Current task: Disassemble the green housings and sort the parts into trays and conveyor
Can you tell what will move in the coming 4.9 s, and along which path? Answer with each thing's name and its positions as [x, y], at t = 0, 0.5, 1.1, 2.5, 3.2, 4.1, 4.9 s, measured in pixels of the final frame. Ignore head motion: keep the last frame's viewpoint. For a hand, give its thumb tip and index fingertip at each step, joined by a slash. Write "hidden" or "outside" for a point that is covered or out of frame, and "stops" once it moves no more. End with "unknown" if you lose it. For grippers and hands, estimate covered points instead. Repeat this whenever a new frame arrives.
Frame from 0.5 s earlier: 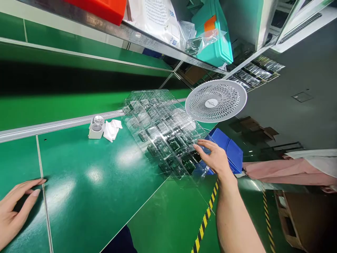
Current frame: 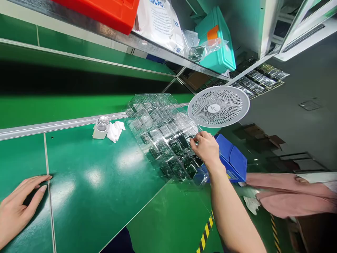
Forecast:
right hand: [189, 137]/[190, 142] [179, 135]/[178, 139] [29, 135]/[33, 146] [26, 133]/[32, 141] stops

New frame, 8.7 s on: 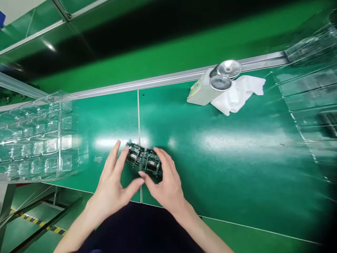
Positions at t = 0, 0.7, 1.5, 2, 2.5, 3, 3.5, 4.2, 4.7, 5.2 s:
green plastic housing: [135, 155] [131, 153] [128, 165] [124, 175] [130, 167] [129, 169] [122, 161] [110, 166] [99, 142] [99, 144]
green plastic housing: [152, 163] [155, 168] [148, 170] [150, 171] [151, 169] [150, 173] [161, 169] [167, 172] [165, 150] [155, 144]
left hand: [139, 175]/[128, 145] [131, 163]/[132, 141] [131, 175]/[124, 145] [142, 191]/[130, 156] [137, 182]/[125, 151] [134, 185]/[128, 152] [118, 167]/[124, 175] [114, 175]/[106, 174] [85, 135]/[106, 132] [82, 141]/[104, 134]
right hand: [141, 168]/[154, 145] [154, 174]/[158, 153] [146, 178]/[151, 150] [149, 184]/[153, 153] [150, 178]/[156, 152] [146, 180]/[152, 156] [163, 184]/[152, 191] [170, 183]/[165, 177] [192, 133]/[175, 131] [179, 135]/[166, 130]

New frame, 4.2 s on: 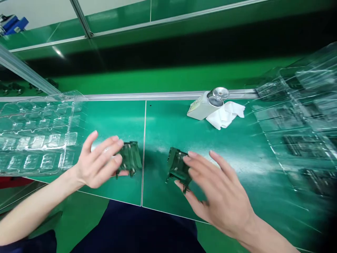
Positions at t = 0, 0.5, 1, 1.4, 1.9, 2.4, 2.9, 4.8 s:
green plastic housing: [128, 158] [116, 138] [119, 139] [137, 150] [139, 149] [140, 149] [143, 144] hidden
green plastic housing: [179, 168] [182, 144] [175, 141] [161, 154] [155, 151] [157, 152] [160, 164] hidden
left hand: [126, 170]/[123, 166] [101, 130]/[123, 130] [104, 133]/[120, 131] [138, 159]/[133, 139] [138, 143]/[140, 142] [138, 144]/[140, 141] [158, 157]/[166, 153] unknown
right hand: [179, 180]/[177, 172] [203, 135]/[188, 133] [192, 136]/[180, 132] [158, 160]/[163, 144] [154, 158]/[160, 142] [156, 159]/[161, 142] [159, 171]/[167, 153] unknown

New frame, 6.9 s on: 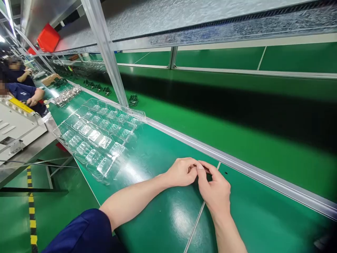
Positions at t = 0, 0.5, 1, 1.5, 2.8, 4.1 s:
left hand: [196, 167]/[201, 170] [196, 167]/[202, 169] [196, 167]/[201, 168] [195, 167]/[202, 169] [195, 167]/[201, 170] [193, 160]/[196, 161]

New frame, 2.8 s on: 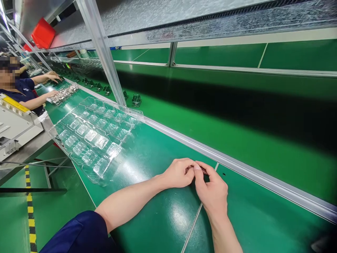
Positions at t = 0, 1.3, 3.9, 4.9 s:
green plastic housing: [125, 96] [125, 96] [188, 222] outside
green plastic housing: [136, 101] [136, 101] outside outside
left hand: [193, 168]/[199, 171] [191, 161]/[194, 162] [191, 244]/[185, 215] outside/[198, 233]
right hand: [195, 163]/[191, 162] [194, 163]/[191, 160] [212, 198]/[207, 184] outside

